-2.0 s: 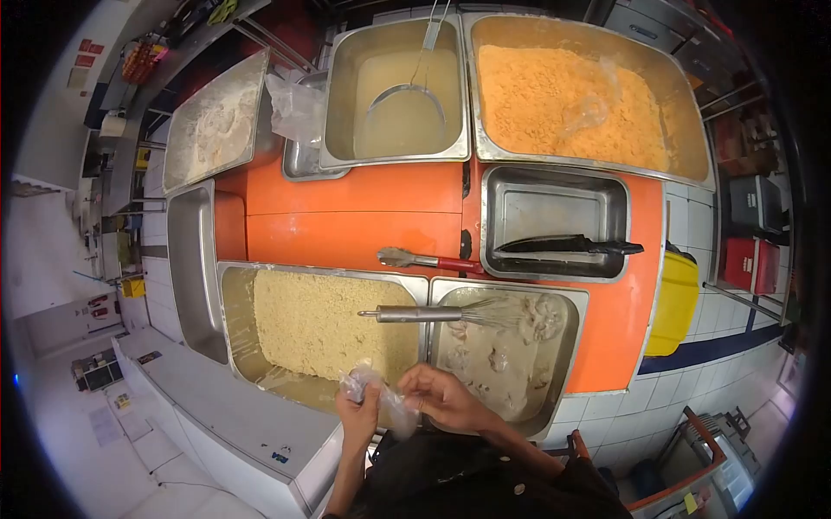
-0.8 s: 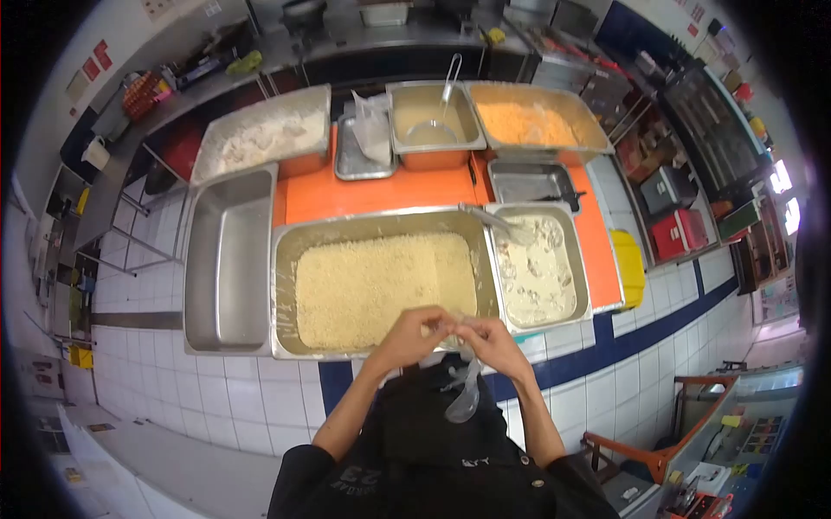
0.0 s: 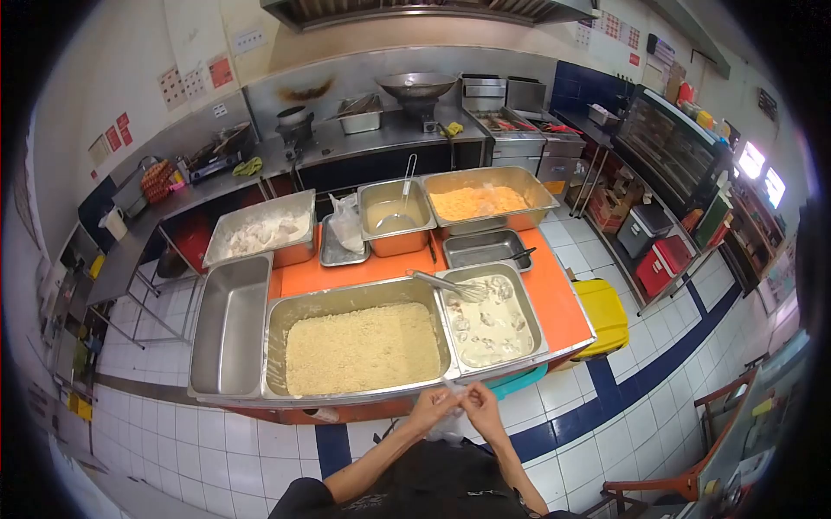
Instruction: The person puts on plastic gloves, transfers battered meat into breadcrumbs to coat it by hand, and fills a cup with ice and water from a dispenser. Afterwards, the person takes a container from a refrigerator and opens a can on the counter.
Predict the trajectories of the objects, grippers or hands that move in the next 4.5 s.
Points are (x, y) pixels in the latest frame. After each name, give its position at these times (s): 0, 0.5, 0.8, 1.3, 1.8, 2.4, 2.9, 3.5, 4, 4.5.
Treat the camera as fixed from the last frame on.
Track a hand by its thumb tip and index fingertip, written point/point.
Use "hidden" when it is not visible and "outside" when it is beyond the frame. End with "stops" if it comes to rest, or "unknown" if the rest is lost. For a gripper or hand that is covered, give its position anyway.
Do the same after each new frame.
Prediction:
left hand: (460, 392)/(464, 401) (535, 406)/(534, 416) (521, 410)/(519, 422) (452, 391)/(445, 396) (410, 386)/(416, 377) (355, 357)/(378, 353) (376, 388)/(383, 392) (398, 434)/(398, 431) (379, 445)/(380, 442) (382, 412)/(386, 410)
right hand: (459, 396)/(463, 395) (530, 408)/(537, 410) (517, 415)/(522, 419) (468, 390)/(474, 389) (407, 377)/(414, 383) (361, 403)/(368, 407) (419, 446)/(427, 437) (405, 450)/(402, 444) (401, 456)/(400, 452) (388, 409)/(392, 415)

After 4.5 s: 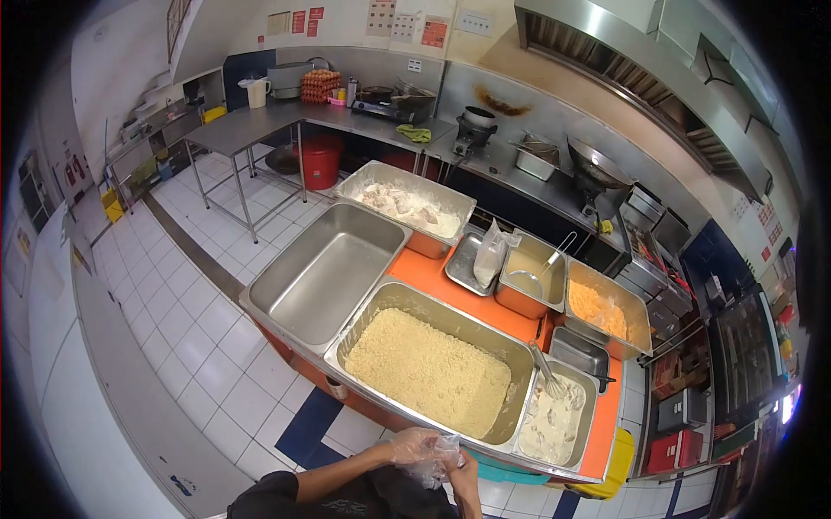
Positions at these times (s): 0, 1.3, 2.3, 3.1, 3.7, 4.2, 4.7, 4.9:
left hand: (445, 453)/(444, 451) (447, 438)/(446, 436) (361, 505)/(363, 505) (280, 419)/(279, 414) (314, 402)/(314, 404) (382, 383)/(382, 387) (345, 400)/(341, 396) (317, 435)/(315, 435)
right hand: (447, 451)/(443, 456) (470, 452)/(464, 455) outside (297, 415)/(294, 419) (331, 427)/(331, 422) (405, 444)/(401, 438) (368, 420)/(368, 423) (316, 428)/(316, 435)

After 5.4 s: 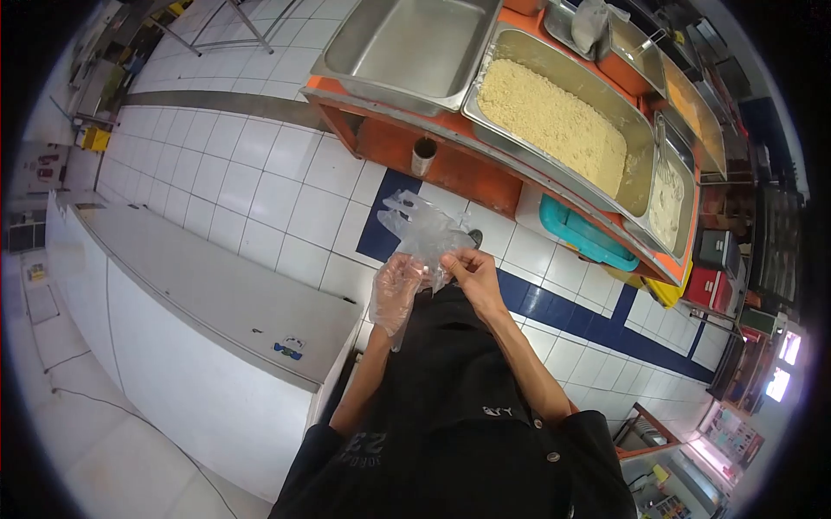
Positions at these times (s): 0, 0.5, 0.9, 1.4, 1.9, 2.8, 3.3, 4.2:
spare clear plastic glove: (397, 214) (398, 202) (398, 202) (398, 202) (398, 202) (415, 217) (419, 230) (583, 280)
left hand: (424, 265)/(422, 268) (402, 265)/(396, 269) (483, 276)/(480, 272) (546, 269)/(544, 265) (479, 253)/(480, 245) (414, 229)/(409, 228) (428, 231)/(425, 228) (587, 231)/(584, 236)
right hand: (444, 255)/(444, 269) (455, 263)/(474, 278) (488, 269)/(475, 272) (507, 253)/(497, 224) (467, 226)/(450, 231) (439, 222)/(439, 223) (430, 237)/(429, 235) (586, 266)/(581, 264)

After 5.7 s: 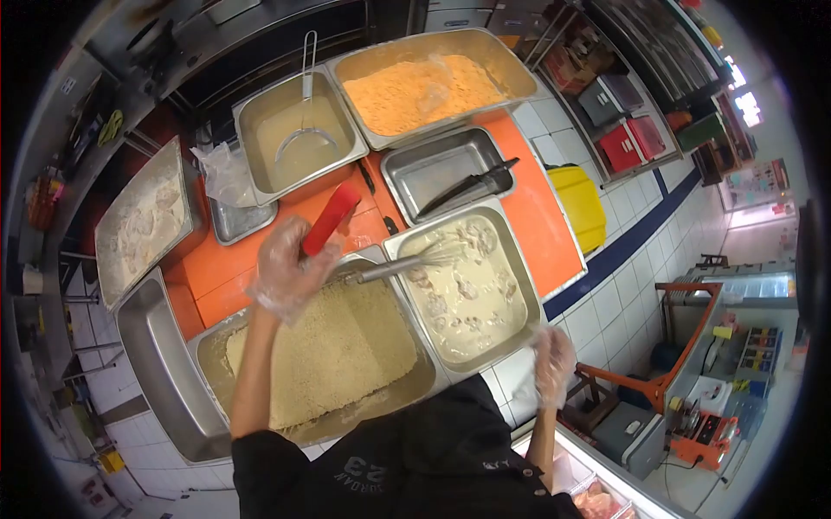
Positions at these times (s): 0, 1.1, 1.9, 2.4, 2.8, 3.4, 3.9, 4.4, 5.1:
red-handled metal tongs: (327, 226) (489, 324) (465, 320) (483, 358) (488, 283) (498, 360) (488, 317) (373, 419) (500, 289)
rounded battered meat piece: hidden hidden hidden hidden hidden hidden (481, 302) (412, 353) (381, 354)
left hand: (324, 248)/(311, 237) (494, 305)/(481, 307) (457, 289)/(448, 309) (471, 344)/(473, 351) (492, 251)/(472, 266) (487, 361)/(489, 360) (477, 297)/(470, 305) (294, 468)/(313, 444) (507, 261)/(499, 273)
right hand: (542, 335)/(540, 337) (538, 382)/(539, 381) (538, 362)/(538, 360) (551, 345)/(547, 350) (538, 356)/(539, 352) (537, 364)/(537, 357) (558, 343)/(557, 343) (536, 356)/(534, 352) (530, 363)/(529, 362)

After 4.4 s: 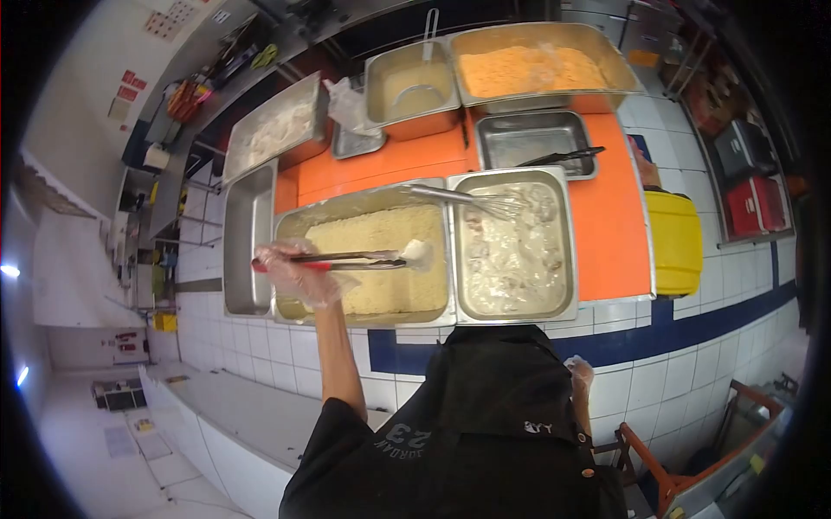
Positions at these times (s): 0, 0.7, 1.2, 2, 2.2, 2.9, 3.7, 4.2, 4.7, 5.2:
red-handled metal tongs: (340, 261) (510, 232) (489, 242) (510, 215) (528, 198) (500, 229) (477, 256) (470, 250) (510, 218) (472, 295)
rounded battered meat piece: (417, 254) (397, 263) stops
left hand: (263, 250)/(289, 250) (532, 208)/(524, 219) (495, 217)/(493, 232) (535, 210)/(532, 212) (554, 174)/(543, 180) (510, 204)/(512, 214) (493, 246)/(491, 250) (487, 225)/(484, 238) (535, 192)/(525, 197) (483, 288)/(478, 294)
right hand: (570, 368)/(570, 363) (563, 375)/(564, 374) (560, 382)/(559, 382) (556, 387)/(558, 385) (572, 386)/(571, 383) (575, 373)/(573, 370) (560, 384)/(562, 380) (596, 359)/(593, 356) (576, 369)/(574, 367) (565, 375)/(566, 373)

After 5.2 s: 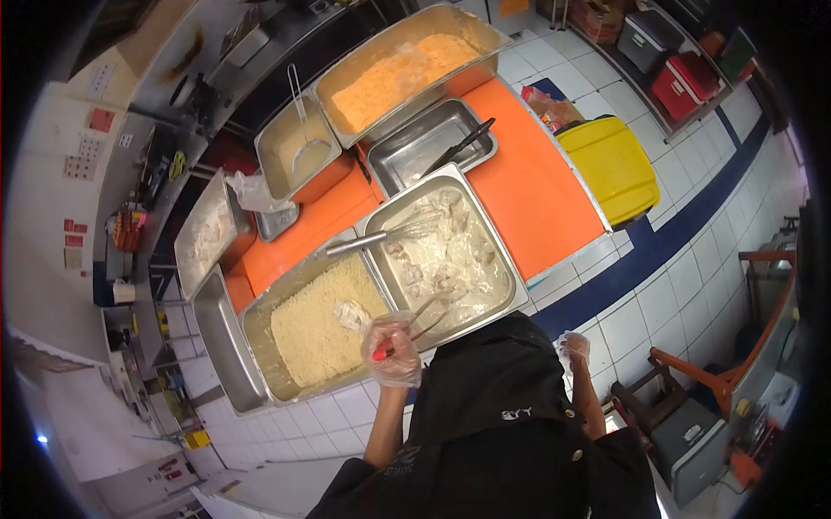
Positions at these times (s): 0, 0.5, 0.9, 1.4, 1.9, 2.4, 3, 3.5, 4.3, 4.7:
red-handled metal tongs: (413, 326) (406, 232) (385, 281) (248, 361) (247, 353) (384, 250) (401, 247) stops
elongated battered meat piece: hidden hidden (453, 284) (308, 317) (335, 346) (335, 346) (335, 346) (335, 346) hidden hidden
left hand: (399, 326)/(402, 331) (398, 190)/(397, 204) (340, 260)/(355, 268) (195, 372)/(218, 369) (203, 351)/(224, 358) (359, 246)/(345, 253) (288, 331)/(288, 329) (290, 327)/(298, 324) (312, 314)/(305, 310) (321, 316)/(309, 311)
right hand: (560, 343)/(561, 341) (579, 317)/(576, 317) (560, 346)/(563, 337) (554, 307)/(552, 306) (556, 313)/(555, 308) (563, 329)/(563, 329) (538, 321)/(541, 311) (342, 281)/(349, 278) (312, 299)/(317, 291) (335, 307)/(334, 290)

